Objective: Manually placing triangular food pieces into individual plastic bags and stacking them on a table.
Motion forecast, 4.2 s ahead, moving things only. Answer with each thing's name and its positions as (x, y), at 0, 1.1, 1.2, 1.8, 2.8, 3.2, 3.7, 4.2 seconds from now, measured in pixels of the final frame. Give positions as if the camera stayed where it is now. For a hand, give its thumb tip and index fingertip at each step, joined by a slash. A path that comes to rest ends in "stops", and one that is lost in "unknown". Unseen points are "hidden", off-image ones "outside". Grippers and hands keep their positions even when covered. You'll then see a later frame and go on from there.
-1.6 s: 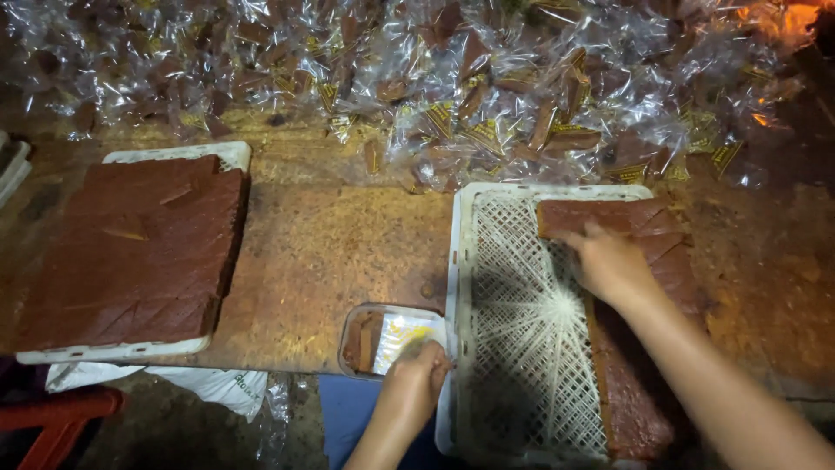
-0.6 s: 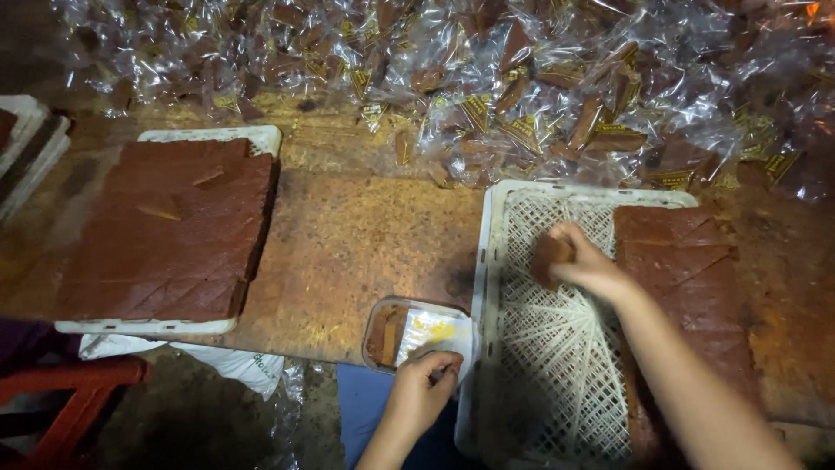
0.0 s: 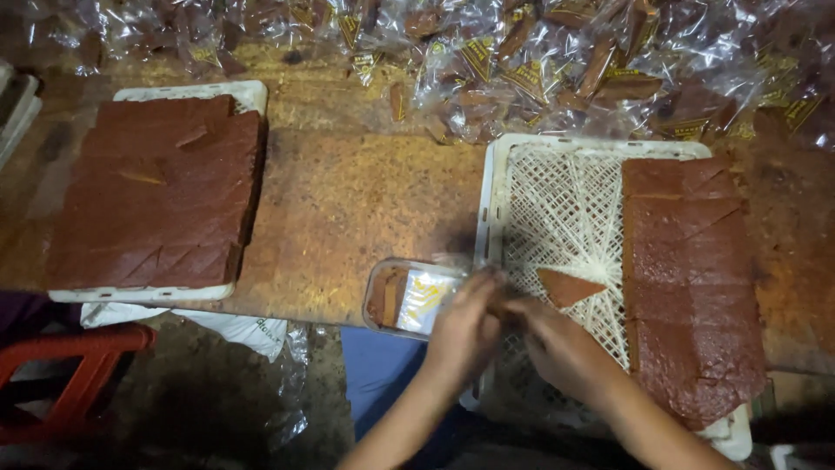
brown triangular food piece: (568, 287) (514, 300) (537, 324) hidden hidden hidden hidden hidden
brown triangular food piece: hidden hidden hidden (728, 377) (525, 328) (596, 90) hidden hidden
brown triangular food piece: hidden hidden hidden hidden (537, 233) (537, 233) (559, 239) (502, 296)
clear plastic bag with yellow print: hidden hidden hidden (444, 297) (497, 296) (590, 95) hidden hidden
clear plastic bag with yellow print: hidden hidden hidden hidden (438, 300) (433, 302) (435, 304) (454, 291)
left hand: (485, 319)/(503, 276) (526, 365)/(544, 338) (504, 348)/(511, 326) (465, 316)/(459, 324) (507, 334)/(518, 300) (463, 337)/(468, 322) (456, 351)/(461, 340) (461, 314)/(478, 289)
right hand: (525, 329)/(499, 309) (535, 329)/(541, 293) (572, 328)/(553, 318) (720, 425)/(721, 386) (532, 351)/(520, 314) (555, 237)/(543, 218) (566, 249)/(565, 235) (516, 315)/(511, 298)

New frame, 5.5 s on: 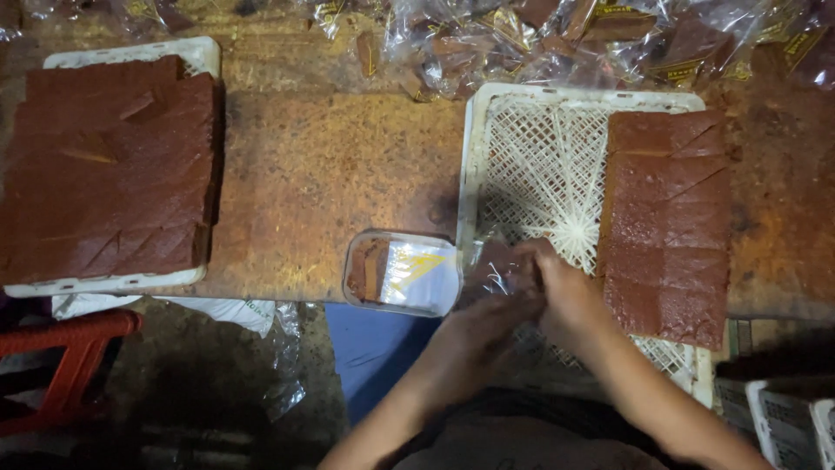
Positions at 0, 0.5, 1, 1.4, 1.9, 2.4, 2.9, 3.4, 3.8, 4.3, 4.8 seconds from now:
brown triangular food piece: hidden (622, 310) (556, 275) (476, 273) hidden hidden hidden hidden hidden hidden hidden
brown triangular food piece: hidden hidden (561, 307) (561, 307) (556, 293) (477, 288) (480, 295) (594, 64) hidden hidden hidden
brown triangular food piece: hidden hidden hidden hidden hidden hidden hidden hidden (641, 258) (525, 270) (563, 84)
clear plastic bag with yellow print: (420, 274) (421, 274) (420, 279) (466, 266) hidden hidden hidden hidden hidden hidden hidden
clear plastic bag with yellow print: hidden hidden hidden hidden (422, 274) (437, 271) (436, 270) (581, 81) hidden hidden hidden
clear plastic bag with yellow print: hidden hidden hidden hidden hidden hidden hidden (419, 276) (425, 277) (426, 270) (561, 108)
left hand: (512, 341)/(541, 305) (446, 309)/(451, 313) (444, 291)/(445, 282) (505, 315)/(519, 282) (449, 303)/(443, 300) (459, 311)/(469, 264) (467, 306)/(477, 269) (452, 311)/(448, 294) (433, 298)/(435, 295) (452, 298)/(468, 260) (464, 295)/(454, 272)
right hand: (543, 299)/(516, 254) (629, 350)/(606, 301) (564, 300)/(583, 298) (527, 320)/(505, 271) (573, 296)/(550, 249) (517, 315)/(485, 287) (521, 322)/(498, 311) (624, 264)/(596, 231) (666, 271)/(658, 236) (538, 288)/(549, 268) (571, 259)/(585, 195)

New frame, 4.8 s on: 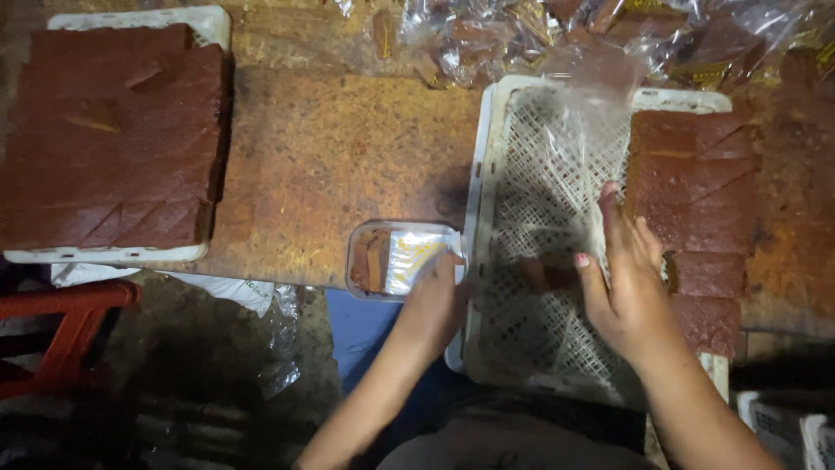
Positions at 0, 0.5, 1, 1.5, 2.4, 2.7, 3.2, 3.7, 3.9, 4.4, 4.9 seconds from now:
brown triangular food piece: (544, 273) (508, 266) (622, 49) hidden hidden hidden hidden hidden hidden hidden hidden
brown triangular food piece: hidden hidden hidden (642, 228) (568, 252) hidden hidden hidden hidden hidden hidden
brown triangular food piece: hidden hidden hidden hidden hidden (554, 266) (584, 280) (601, 260) (594, 257) (516, 254) (547, 192)
clear plastic bag with yellow print: (423, 258) (427, 260) (606, 78) hidden hidden hidden hidden hidden hidden hidden hidden
clear plastic bag with yellow print: hidden hidden (421, 265) (429, 263) (565, 255) hidden hidden hidden hidden hidden hidden
clear plastic bag with yellow print: hidden hidden hidden hidden (426, 262) (426, 262) (426, 262) (426, 262) (421, 262) (427, 257) (562, 209)
left hand: (469, 286)/(461, 261) (447, 283)/(464, 255) (458, 295)/(456, 273) (452, 287)/(447, 290) (520, 301)/(532, 281) (523, 296)/(526, 291) (569, 294)/(558, 285) (522, 347)/(543, 281) (482, 283)/(463, 271) (439, 280)/(456, 255) (481, 295)/(470, 259)
right hand: (585, 257)/(606, 192) (522, 283)/(506, 260) (621, 218)/(601, 188) (670, 244)/(670, 207) (566, 237)/(558, 241) (550, 291)/(542, 248) (569, 288)/(563, 241) (608, 260)/(620, 241) (599, 261)/(615, 244) (544, 279)/(537, 258) (603, 240)/(588, 206)

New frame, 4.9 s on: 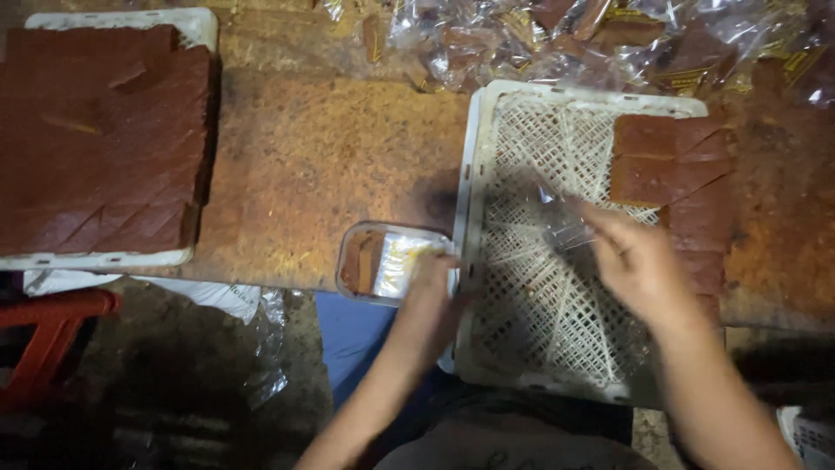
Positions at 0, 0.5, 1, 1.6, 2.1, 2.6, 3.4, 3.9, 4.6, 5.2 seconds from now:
brown triangular food piece: (642, 181) (648, 179) (488, 280) (575, 27) hidden hidden hidden hidden hidden hidden
brown triangular food piece: hidden hidden (560, 249) (560, 249) (490, 292) (571, 79) hidden hidden hidden hidden
brown triangular food piece: hidden hidden (652, 138) (652, 138) (652, 138) (652, 138) (588, 210) (512, 283) hidden hidden
brown triangular food piece: hidden hidden hidden hidden hidden hidden (566, 245) (566, 245) (558, 244) (501, 255)
clear plastic bag with yellow print: (410, 264) (421, 263) (422, 263) (569, 54) hidden hidden hidden hidden hidden hidden
clear plastic bag with yellow print: hidden hidden hidden (414, 264) (422, 272) (555, 102) hidden hidden hidden hidden
clear plastic bag with yellow print: hidden hidden hidden hidden hidden (415, 270) (422, 266) (466, 232) hidden hidden
clear plastic bag with yellow print: hidden hidden hidden hidden hidden hidden hidden (417, 270) (422, 267) (501, 254)
left hand: (472, 298)/(461, 262) (436, 281)/(407, 254) (453, 288)/(471, 251) (444, 298)/(444, 289) (439, 300)/(461, 257) (458, 299)/(458, 271) (428, 295)/(449, 259) (490, 292)/(512, 249) (456, 285)/(449, 288) (496, 331)/(542, 301)
right hand: (590, 242)/(575, 209) (667, 191)/(677, 174) (526, 309)/(504, 287) (557, 260)/(551, 249) (509, 307)/(510, 289) (592, 222)/(559, 183) (602, 233)/(611, 225) (523, 306)/(506, 286) (575, 251)/(584, 200) (531, 278)/(521, 235)

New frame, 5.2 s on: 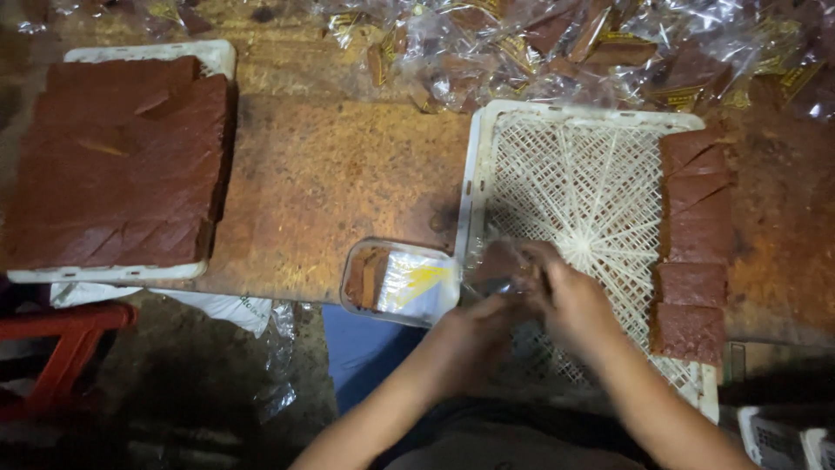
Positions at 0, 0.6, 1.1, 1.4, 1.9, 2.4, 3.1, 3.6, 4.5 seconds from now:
brown triangular food piece: (685, 150) (648, 153) (477, 290) (490, 295) (536, 140) hidden hidden hidden hidden
brown triangular food piece: hidden hidden (548, 267) (548, 267) (548, 267) (538, 234) hidden hidden hidden
brown triangular food piece: hidden hidden (654, 209) (654, 209) (654, 209) (654, 209) (647, 208) (504, 274) hidden
clear plastic bag with yellow print: (417, 285) (418, 281) (438, 277) (460, 268) (548, 164) hidden hidden hidden hidden
left hand: (494, 342)/(538, 313) (434, 317)/(443, 305) (476, 308)/(487, 266) (493, 307)/(501, 268) (459, 307)/(453, 283) (446, 287)/(448, 281) (435, 322)/(450, 306) (462, 300)/(470, 263) (436, 309)/(441, 305)
right hand: (529, 291)/(519, 248) (615, 171)/(659, 140) (488, 301)/(486, 288) (497, 311)/(481, 287) (580, 236)/(556, 189) (514, 248)/(523, 215) (675, 245)/(615, 213) (538, 276)/(531, 281) (688, 198)/(711, 225)

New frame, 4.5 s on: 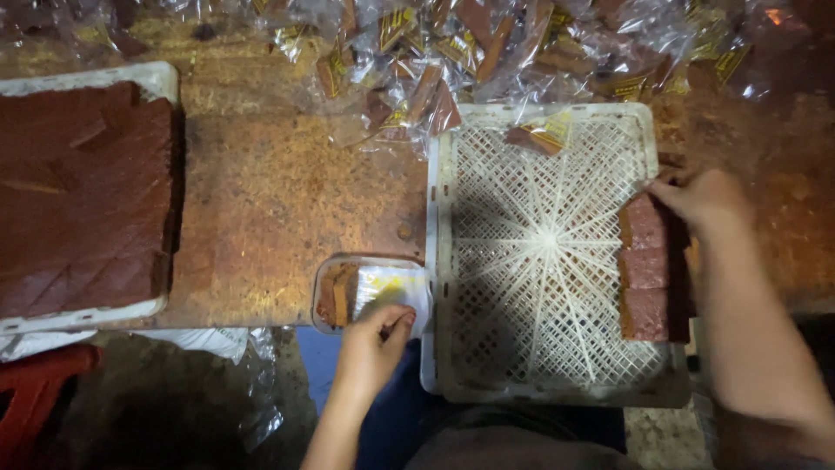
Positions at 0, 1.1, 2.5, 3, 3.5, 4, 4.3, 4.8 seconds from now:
brown triangular food piece: hidden hidden (663, 236) (565, 255) (455, 309) (448, 296) (498, 310) hidden
clear plastic bag with yellow print: hidden hidden (385, 294) (393, 299) (406, 288) (431, 280) (496, 307) hidden
left hand: (410, 320)/(414, 315) (427, 322)/(418, 320) (476, 311)/(477, 314) (391, 309)/(399, 306) (439, 318)/(457, 283) (466, 333)/(483, 294) (469, 331)/(499, 323) (414, 315)/(417, 315)
right hand: (642, 187)/(666, 210) (589, 205)/(624, 221) (695, 240)/(711, 230) (593, 267)/(596, 252) (485, 326)/(471, 312) (503, 335)/(471, 301) (526, 302)/(493, 291) (544, 247)/(551, 228)

